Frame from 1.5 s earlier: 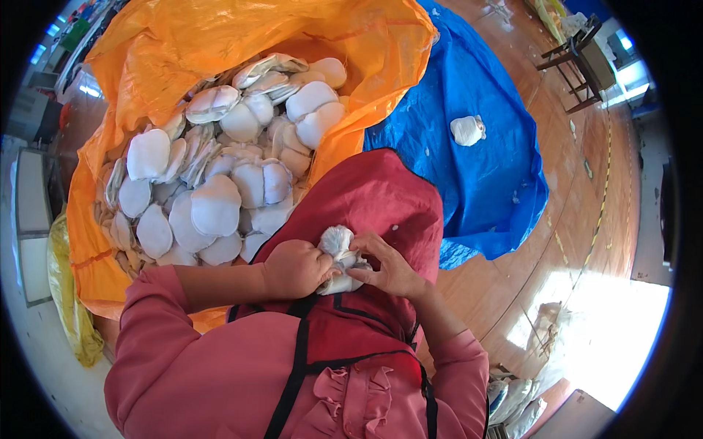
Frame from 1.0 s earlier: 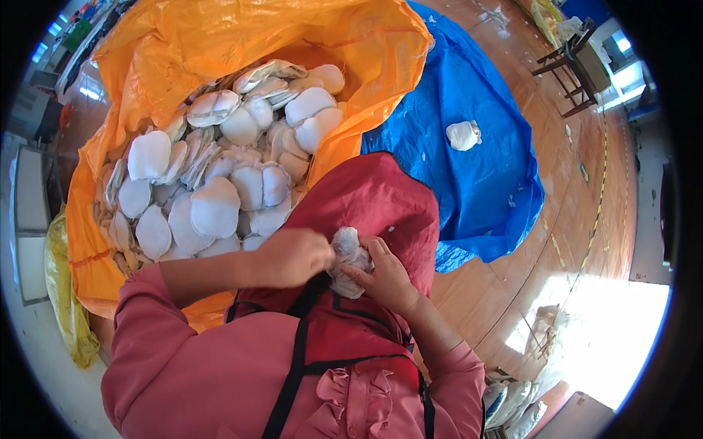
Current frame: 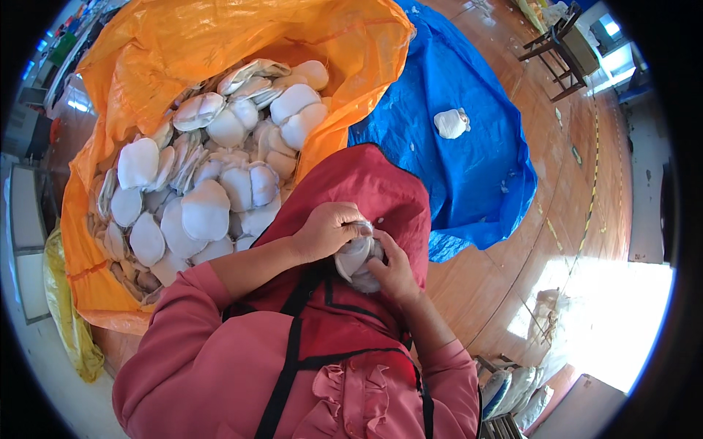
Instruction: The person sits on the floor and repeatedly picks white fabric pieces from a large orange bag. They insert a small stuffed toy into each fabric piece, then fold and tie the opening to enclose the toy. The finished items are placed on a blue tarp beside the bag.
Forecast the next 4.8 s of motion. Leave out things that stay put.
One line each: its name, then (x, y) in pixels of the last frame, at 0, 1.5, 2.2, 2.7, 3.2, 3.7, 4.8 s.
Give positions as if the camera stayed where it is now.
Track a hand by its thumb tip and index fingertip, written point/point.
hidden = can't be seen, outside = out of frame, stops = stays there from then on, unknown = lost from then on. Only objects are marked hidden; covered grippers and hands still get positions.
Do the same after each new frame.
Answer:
white fabric piece with gray plush toy: (358, 258) (327, 222) (317, 226) (315, 225) (321, 223) (328, 227) (330, 230)
left hand: (368, 234)/(365, 230) (308, 226)/(329, 201) (313, 233)/(332, 210) (298, 230)/(320, 204) (309, 227)/(323, 204) (319, 243)/(334, 202) (322, 245)/(342, 210)
right hand: (369, 261)/(366, 233) (326, 242)/(343, 215) (334, 231)/(337, 230) (337, 236)/(341, 234) (347, 234)/(352, 224) (352, 229)/(350, 219) (345, 224)/(351, 220)

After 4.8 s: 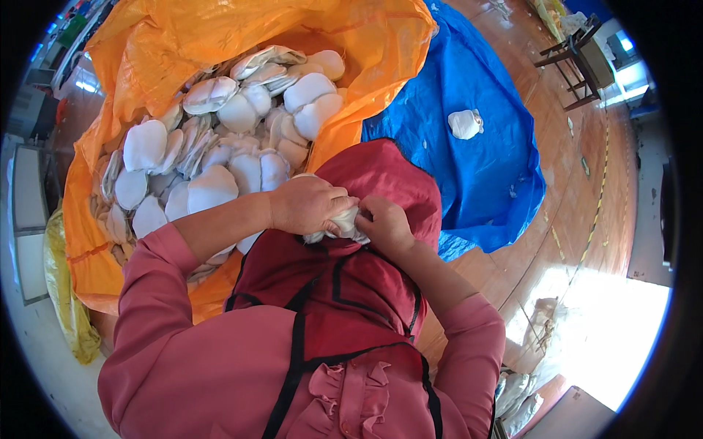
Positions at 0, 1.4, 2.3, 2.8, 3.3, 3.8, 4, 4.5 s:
white fabric piece with gray plush toy: (342, 223) (328, 252) (329, 250) (329, 249) (335, 234) (345, 229) (375, 207) (387, 211)
left hand: (332, 238)/(356, 204) (345, 231)/(322, 228) (351, 228)/(325, 224) (341, 227)/(313, 220) (336, 205)/(315, 213) (342, 202)/(320, 205) (373, 195)/(366, 181) (379, 244)/(392, 220)
right hand: (357, 218)/(363, 214) (360, 254)/(370, 252) (351, 255)/(365, 261) (359, 235)/(360, 249) (355, 225)/(359, 213) (369, 204)/(362, 199) (394, 192)/(393, 186) (399, 197)/(397, 195)

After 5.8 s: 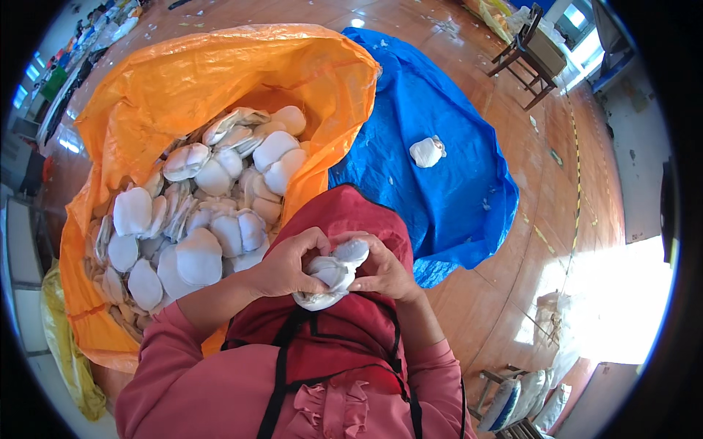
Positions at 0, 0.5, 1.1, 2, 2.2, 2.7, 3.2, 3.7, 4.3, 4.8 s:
white fabric piece with gray plush toy: (330, 275) (317, 272) (321, 288) (320, 292) (320, 292) (329, 294) (322, 293) (318, 294) (313, 297) (315, 299)
left hand: (323, 289)/(323, 256) (321, 273)/(314, 251) (328, 291)/(321, 267) (323, 287)/(314, 272) (324, 283)/(313, 269) (332, 299)/(322, 283) (322, 295)/(314, 274) (315, 293)/(310, 276) (311, 291)/(306, 279) (313, 295)/(306, 282)
right hand: (350, 291)/(344, 241) (326, 261)/(332, 242) (328, 280)/(334, 260) (325, 271)/(322, 268) (326, 266)/(323, 264) (327, 267)/(326, 270) (325, 262)/(323, 263) (323, 290)/(321, 270) (318, 289)/(322, 271) (322, 281)/(314, 272)

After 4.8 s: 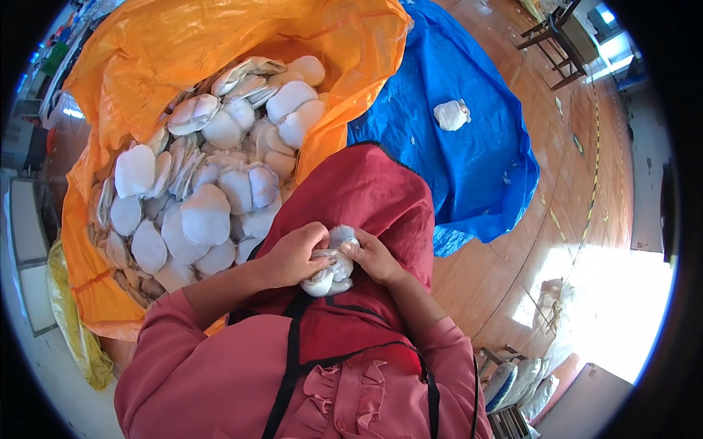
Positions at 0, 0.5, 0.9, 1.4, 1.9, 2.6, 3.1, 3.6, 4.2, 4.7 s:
white fabric piece with gray plush toy: (331, 266) (336, 271) (340, 263) (330, 243) (322, 238) (317, 259) (320, 268) (314, 269) (333, 276) (324, 282)
left hand: (329, 261)/(322, 246) (335, 274)/(327, 259) (332, 265)/(328, 248) (319, 243)/(311, 227) (306, 239)/(298, 222) (323, 246)/(320, 235) (308, 250)/(306, 236) (300, 239)/(285, 242) (315, 278)/(308, 268) (303, 291)/(287, 277)
right hand: (340, 246)/(331, 235) (335, 240)/(328, 239) (342, 233)/(340, 233) (342, 241)/(345, 213) (331, 248)/(339, 210) (320, 258)/(325, 217) (322, 273)/(330, 260) (325, 282)/(331, 278) (332, 282)/(337, 256) (325, 288)/(338, 283)

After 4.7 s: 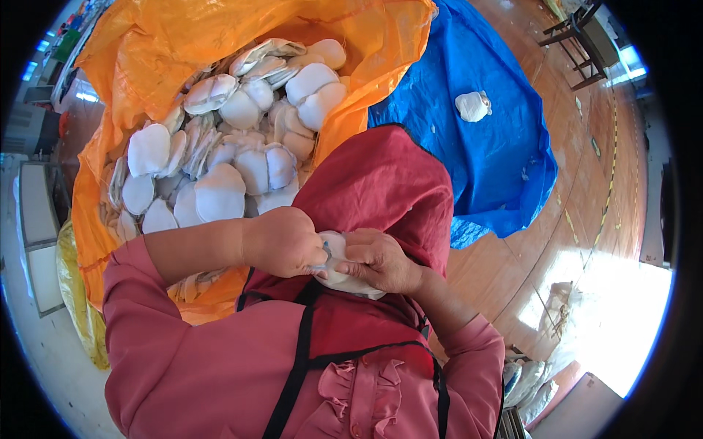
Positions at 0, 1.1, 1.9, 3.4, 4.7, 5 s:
white fabric piece with gray plush toy: (341, 267) (358, 275) (373, 218) (347, 207) (329, 215) (327, 216)
left hand: (318, 275)/(302, 259) (309, 293)/(304, 287) (353, 226)/(351, 192) (340, 199)/(340, 179) (328, 207)/(331, 180) (319, 207)/(321, 188)
right hand: (341, 273)/(354, 268) (357, 269)/(350, 237) (385, 210)/(394, 192) (358, 207)/(372, 182) (346, 203)/(344, 187) (344, 209)/(336, 187)

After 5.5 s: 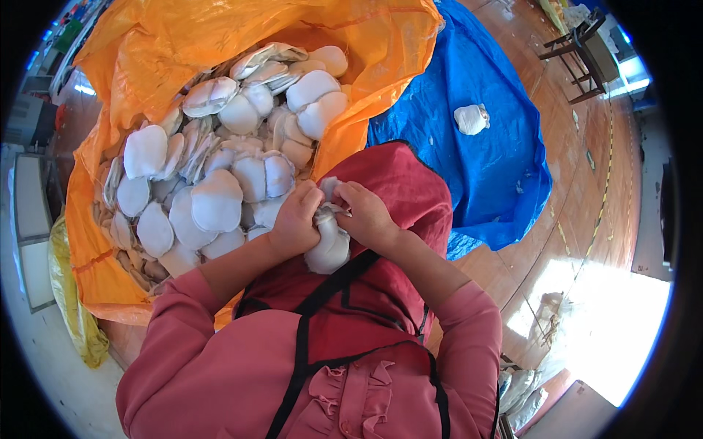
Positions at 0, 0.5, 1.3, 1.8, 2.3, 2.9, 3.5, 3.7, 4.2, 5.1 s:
white fabric piece with gray plush toy: (327, 230) (325, 232) (333, 233) (335, 233) (353, 262) (347, 260) (343, 261) (343, 262) (346, 273) (350, 290)
left hand: (323, 214)/(319, 204) (308, 220)/(316, 215) (323, 223)/(325, 212) (332, 227)/(335, 219) (360, 261)/(369, 253) (346, 261)/(354, 241) (338, 244)/(327, 240) (343, 249)/(331, 245) (347, 264)/(337, 269) (334, 308)/(310, 299)
right hand: (337, 213)/(336, 201) (336, 214)/(335, 206) (342, 226)/(341, 217) (354, 220)/(358, 193) (368, 250)/(354, 226) (368, 250)/(358, 233) (359, 250)/(358, 238) (359, 250)/(357, 239) (362, 261)/(352, 249) (349, 281)/(345, 270)

